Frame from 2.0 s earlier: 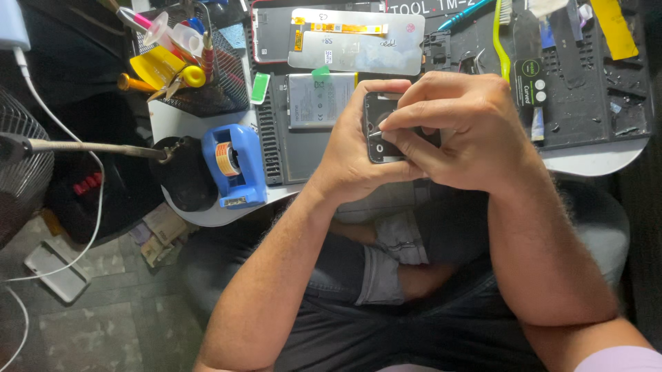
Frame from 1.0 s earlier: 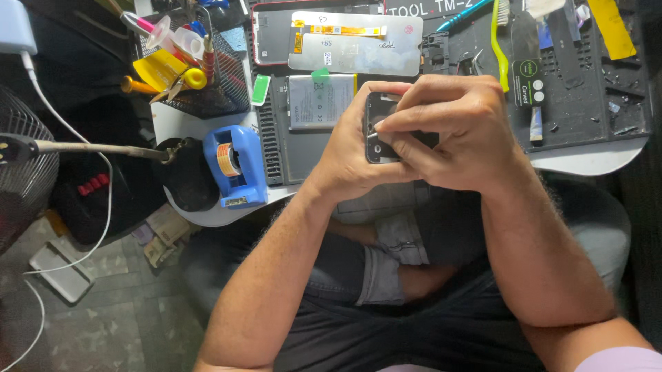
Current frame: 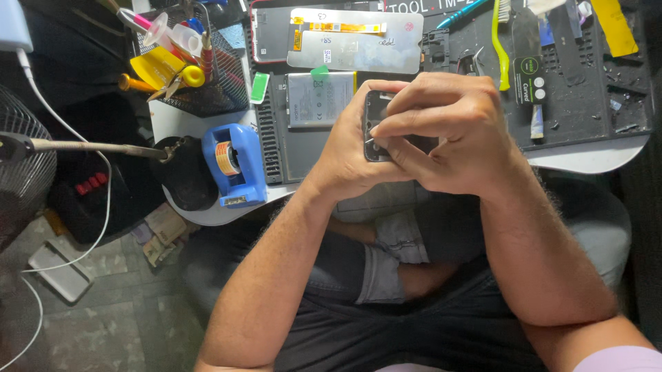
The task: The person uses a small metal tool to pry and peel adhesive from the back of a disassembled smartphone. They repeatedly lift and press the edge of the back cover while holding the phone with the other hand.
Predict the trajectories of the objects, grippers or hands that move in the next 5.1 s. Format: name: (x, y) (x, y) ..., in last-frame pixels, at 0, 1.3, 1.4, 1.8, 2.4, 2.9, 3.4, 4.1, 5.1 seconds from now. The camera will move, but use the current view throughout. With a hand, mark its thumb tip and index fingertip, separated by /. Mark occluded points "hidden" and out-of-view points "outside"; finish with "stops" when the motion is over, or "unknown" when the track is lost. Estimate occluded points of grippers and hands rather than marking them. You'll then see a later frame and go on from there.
black and silver smartphone frame: (416, 138) (417, 134) (417, 139) (418, 135) (420, 134) (418, 137) (419, 135) (421, 135) (378, 169)
left hand: (417, 166)/(410, 92) (419, 166)/(409, 93) (417, 164)/(409, 91) (419, 164)/(410, 93) (420, 167)/(410, 94) (418, 164)/(411, 92) (420, 167)/(410, 93) (417, 168)/(411, 95) (370, 84)/(427, 88)
right hand: (378, 124)/(380, 137) (378, 116)/(380, 131) (379, 126)/(377, 138) (379, 123)/(375, 135) (384, 118)/(378, 127) (383, 127)/(376, 139) (381, 121)/(377, 130) (381, 119)/(381, 130) (404, 87)/(406, 78)

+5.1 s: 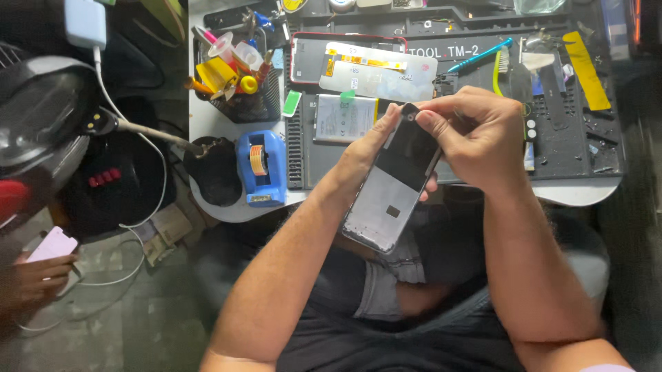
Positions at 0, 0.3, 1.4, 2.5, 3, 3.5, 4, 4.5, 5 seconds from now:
black and silver smartphone frame: (394, 179) (390, 183) (384, 190) (411, 162) (426, 143) (438, 152) (435, 159) (438, 157) (411, 134)
small thin metal pry tool: hidden hidden (458, 113) hidden hidden (443, 130) (398, 151) (397, 149) (405, 156)
left hand: (396, 106)/(441, 115) (406, 111)/(440, 163) (412, 116)/(439, 98) (368, 122)/(391, 101) (393, 152)/(388, 85) (429, 182)/(419, 114) (426, 181)/(418, 114) (432, 177)/(427, 113) (436, 180)/(436, 115)
right hand: (421, 113)/(423, 106) (420, 108)/(438, 129) (418, 115)/(430, 141) (422, 122)/(416, 120) (435, 184)/(420, 107) (437, 136)/(428, 121) (403, 148)/(404, 148) (403, 146)/(402, 147) (411, 149)/(407, 159)

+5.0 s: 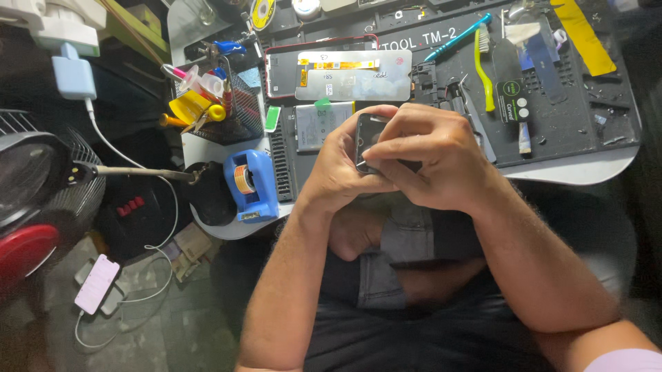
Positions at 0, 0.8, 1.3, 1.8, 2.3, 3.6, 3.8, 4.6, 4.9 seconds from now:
black and silver smartphone frame: (374, 137) (375, 139) (374, 139) (371, 140) (369, 140) (369, 134) (397, 167) (361, 170) (360, 173)
small thin metal pry tool: (362, 163) (358, 169) (359, 171) (355, 172) (352, 173) (359, 162) (435, 120) (438, 114) (436, 112)
left hand: (405, 181)/(400, 113) (402, 185)/(395, 116) (403, 185)/(396, 118) (398, 186)/(394, 119) (397, 188)/(393, 120) (394, 185)/(395, 115) (383, 145)/(394, 87) (381, 107)/(413, 165) (384, 113)/(419, 158)
right hand: (367, 156)/(366, 166) (368, 155)/(365, 167) (370, 158)/(367, 174) (367, 157)/(362, 171) (368, 154)/(357, 171) (375, 153)/(366, 168) (399, 114)/(396, 115) (417, 108)/(417, 120) (421, 96)/(422, 111)

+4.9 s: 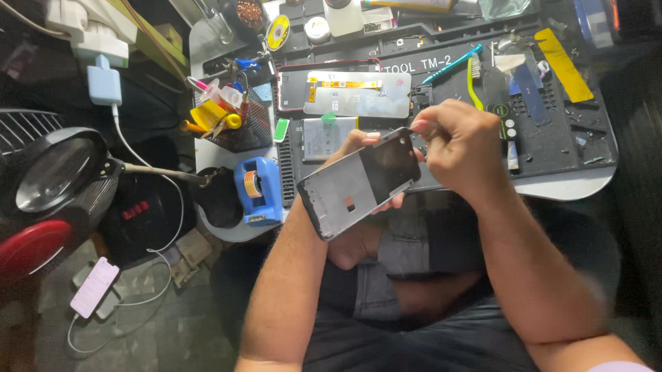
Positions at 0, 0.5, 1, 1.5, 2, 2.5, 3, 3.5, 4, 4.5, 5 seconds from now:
black and silver smartphone frame: (360, 184) (383, 182) (397, 173) (397, 178) (399, 191) (396, 191) (397, 192) (387, 196) (384, 197) (391, 196) (388, 194)
small thin metal pry tool: (430, 131) (426, 128) (449, 127) (432, 138) (392, 132) (386, 131) (386, 132) (386, 134) (385, 138) (391, 133) (391, 130)
left hand: (383, 131)/(414, 171) (376, 144)/(416, 128) (365, 123)/(377, 107) (343, 113)/(401, 116) (353, 118)/(422, 129) (348, 122)/(413, 130) (352, 128)/(413, 137) (356, 114)/(420, 145) (359, 121)/(415, 153) (367, 123)/(410, 150) (373, 121)/(409, 148)
right hand: (417, 116)/(417, 130) (427, 136)/(418, 125) (426, 126)/(421, 109) (416, 135)/(401, 119) (400, 129)/(398, 130) (394, 129)/(392, 131) (394, 129)/(391, 131) (397, 128)/(394, 136) (392, 132)/(394, 142) (402, 133)/(393, 136) (400, 128)/(394, 129)

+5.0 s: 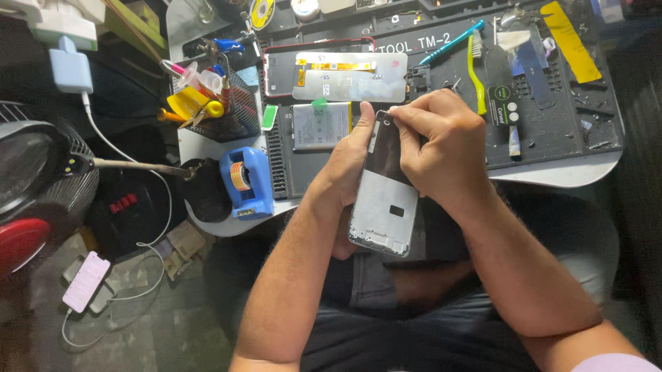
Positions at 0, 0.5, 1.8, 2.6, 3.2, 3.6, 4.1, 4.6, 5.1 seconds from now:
black and silver smartphone frame: (386, 183) (381, 182) (392, 181) (373, 188) (371, 186) stops
left hand: (369, 104)/(408, 134) (370, 110)/(417, 131) (363, 107)/(407, 129) (375, 112)/(416, 143) (370, 116)/(416, 145) (374, 118)/(417, 142) (374, 110)/(416, 137) (372, 116)/(410, 140) (378, 104)/(420, 145)

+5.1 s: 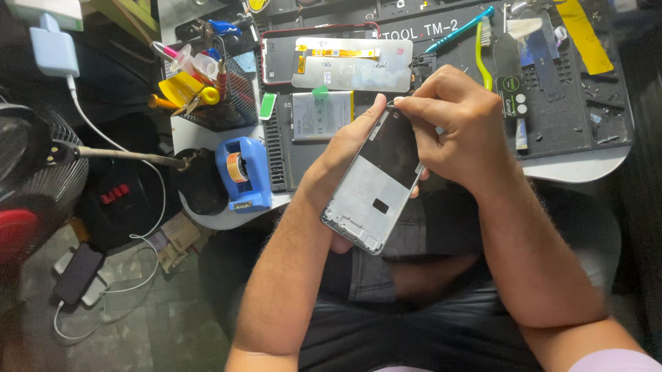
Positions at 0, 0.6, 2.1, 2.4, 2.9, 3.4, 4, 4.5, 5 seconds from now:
small thin metal pry tool: (391, 104) (391, 111) (442, 122) (447, 119) (455, 115) (449, 118) (441, 121) hidden hidden
left hand: (384, 95)/(427, 138) (385, 95)/(421, 138) (383, 88)/(428, 119) (391, 91)/(438, 127) (420, 107)/(428, 157) (409, 111)/(423, 162) (411, 111)/(426, 150) (409, 106)/(420, 154) (404, 103)/(416, 147)
right hand: (414, 102)/(394, 105) (410, 107)/(395, 112) (416, 124)/(417, 123) (431, 146)/(435, 150) (422, 113)/(428, 119) (428, 103)/(425, 108) (412, 108)/(417, 116) (413, 105)/(416, 111) (416, 108)/(420, 109)

